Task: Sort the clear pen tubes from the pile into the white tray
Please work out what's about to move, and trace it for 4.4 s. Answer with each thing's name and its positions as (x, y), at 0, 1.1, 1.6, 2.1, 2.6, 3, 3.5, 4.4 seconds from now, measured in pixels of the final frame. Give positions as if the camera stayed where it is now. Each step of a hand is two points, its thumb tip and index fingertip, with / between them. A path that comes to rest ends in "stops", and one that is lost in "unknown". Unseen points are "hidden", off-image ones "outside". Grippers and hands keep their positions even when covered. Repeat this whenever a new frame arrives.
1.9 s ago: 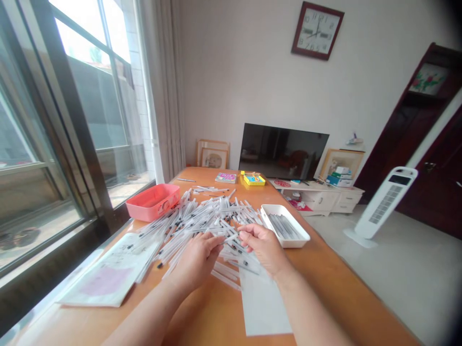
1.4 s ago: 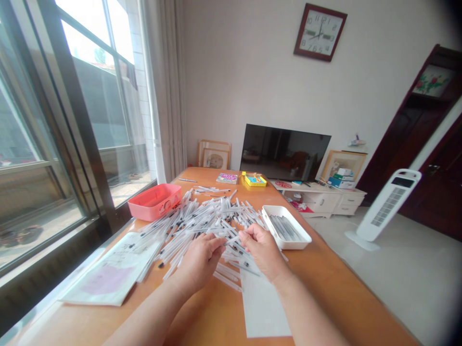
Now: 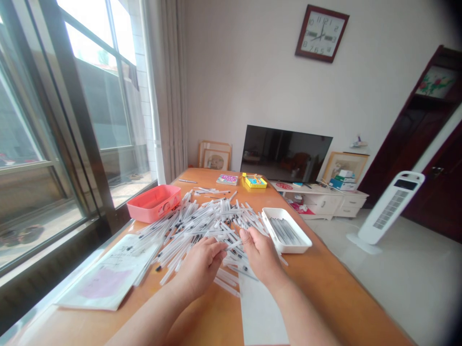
clear pen tube: (237, 242) (235, 242) (237, 244) (238, 243) (237, 246) (223, 256) (218, 257) (210, 258)
left hand: (225, 252)/(228, 258) (225, 252)/(227, 260) (228, 250)/(229, 260) (229, 253)/(226, 260) (234, 252)/(229, 266) (216, 237)/(217, 246) (216, 235)/(217, 244) (204, 228)/(201, 233)
right hand: (244, 234)/(248, 247) (245, 231)/(242, 243) (245, 231)/(246, 243) (246, 229)/(246, 241) (244, 230)/(242, 243) (237, 257)/(238, 268) (231, 261)/(229, 264) (230, 244)/(232, 246)

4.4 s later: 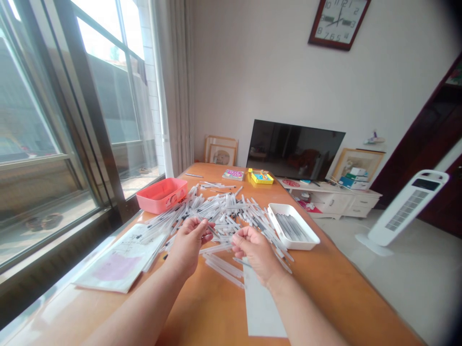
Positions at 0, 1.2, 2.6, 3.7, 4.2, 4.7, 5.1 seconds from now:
thin pen refill: (220, 236) (227, 239) (228, 237) (289, 222) (289, 222) hidden hidden
left hand: (210, 219)/(207, 225) (215, 223)/(211, 229) (219, 226)/(217, 230) (224, 227)/(223, 229) (218, 225)/(218, 229) stops
right hand: (235, 237)/(237, 238) (233, 241)/(233, 241) (236, 233)/(236, 238) (284, 223)/(283, 222) (292, 228)/(289, 230) (275, 229)/(271, 231) (248, 240)/(249, 240)

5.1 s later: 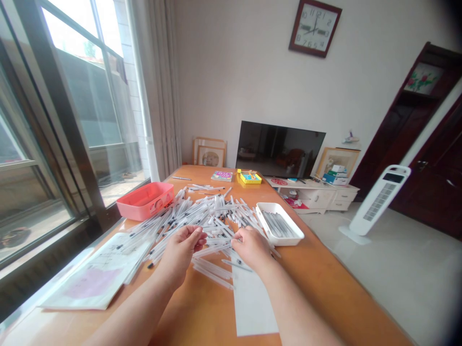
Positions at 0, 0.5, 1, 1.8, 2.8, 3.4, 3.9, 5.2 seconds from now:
left hand: (204, 228)/(204, 233) (206, 229)/(205, 235) (209, 231)/(210, 235) (205, 231)/(205, 233) (193, 227)/(192, 229) (194, 227)/(192, 229) (208, 235)/(208, 238) (205, 235)/(205, 234)
right hand: (236, 241)/(237, 241) (239, 240)/(239, 245) (241, 236)/(241, 239) (247, 254)/(248, 253) (244, 251)/(245, 252) (245, 251)/(246, 252) (232, 247)/(231, 242) (251, 245)/(246, 244)

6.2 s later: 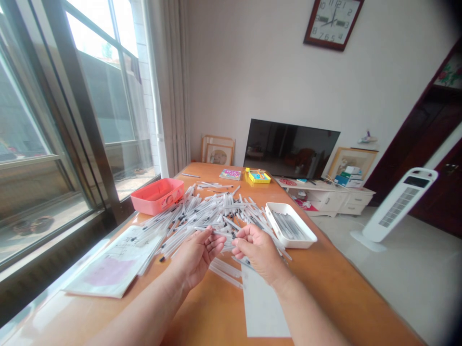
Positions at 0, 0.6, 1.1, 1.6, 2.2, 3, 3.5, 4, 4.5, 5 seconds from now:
clear pen with black tip: (233, 227) (233, 227) (233, 227) (234, 226) (231, 227) (231, 226) (234, 227) (256, 224) hidden hidden
left hand: (214, 230)/(215, 232) (214, 230)/(214, 233) (214, 230)/(215, 233) (214, 229)/(215, 233) (214, 229)/(215, 232) (214, 230)/(216, 230) (211, 228)/(212, 229) (208, 227)/(209, 229) stops
right hand: (236, 240)/(239, 239) (236, 240)/(239, 240) (236, 240)/(238, 240) (234, 235)/(236, 240) (235, 234)/(235, 243) (235, 234)/(235, 244) (246, 228)/(246, 240) (265, 229)/(261, 229) (258, 232)/(255, 233) (248, 226)/(251, 230)

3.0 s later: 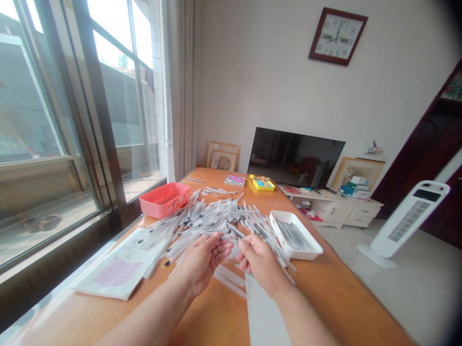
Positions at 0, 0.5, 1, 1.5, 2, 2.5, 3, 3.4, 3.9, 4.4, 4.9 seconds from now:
clear pen with black tip: (238, 233) (240, 234) (261, 232) hidden hidden hidden hidden hidden hidden hidden hidden
left hand: (220, 236)/(222, 236) (217, 234)/(218, 235) (214, 233)/(215, 234) (214, 232)/(213, 236) (213, 232)/(212, 234) (214, 232)/(213, 235) (215, 232)/(214, 235) (216, 232)/(215, 235) stops
right hand: (241, 241)/(241, 251) (252, 235)/(251, 248) (270, 237)/(266, 237) (263, 241)/(259, 241) (252, 233)/(255, 237) (248, 235)/(249, 235) (242, 239)/(243, 237) (239, 239)/(242, 235) (239, 239)/(241, 236) (238, 238)/(239, 238) (239, 235)/(238, 248)

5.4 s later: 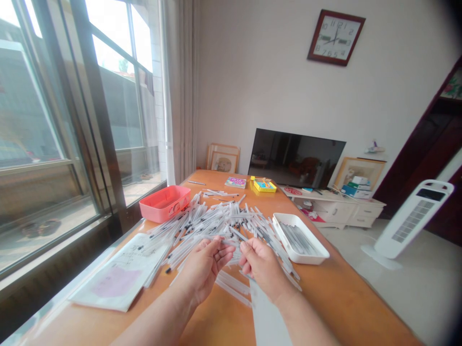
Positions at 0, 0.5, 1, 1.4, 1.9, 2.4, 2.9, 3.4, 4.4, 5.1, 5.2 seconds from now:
left hand: (222, 239)/(221, 242) (223, 238)/(222, 242) (225, 239)/(224, 241) (223, 239)/(222, 242) (220, 238)/(219, 241) (224, 240)/(223, 241) (211, 234)/(210, 234) (211, 232)/(209, 235) (221, 236)/(219, 240) (215, 232)/(212, 235) (216, 232)/(213, 236)
right hand: (243, 242)/(242, 255) (242, 243)/(241, 256) (251, 236)/(243, 256) (245, 240)/(240, 253) (251, 242)/(251, 251) (242, 245)/(242, 256) (261, 241)/(258, 248) (260, 244)/(259, 246) (255, 219)/(256, 222) (259, 246)/(259, 248) (257, 246)/(258, 248)

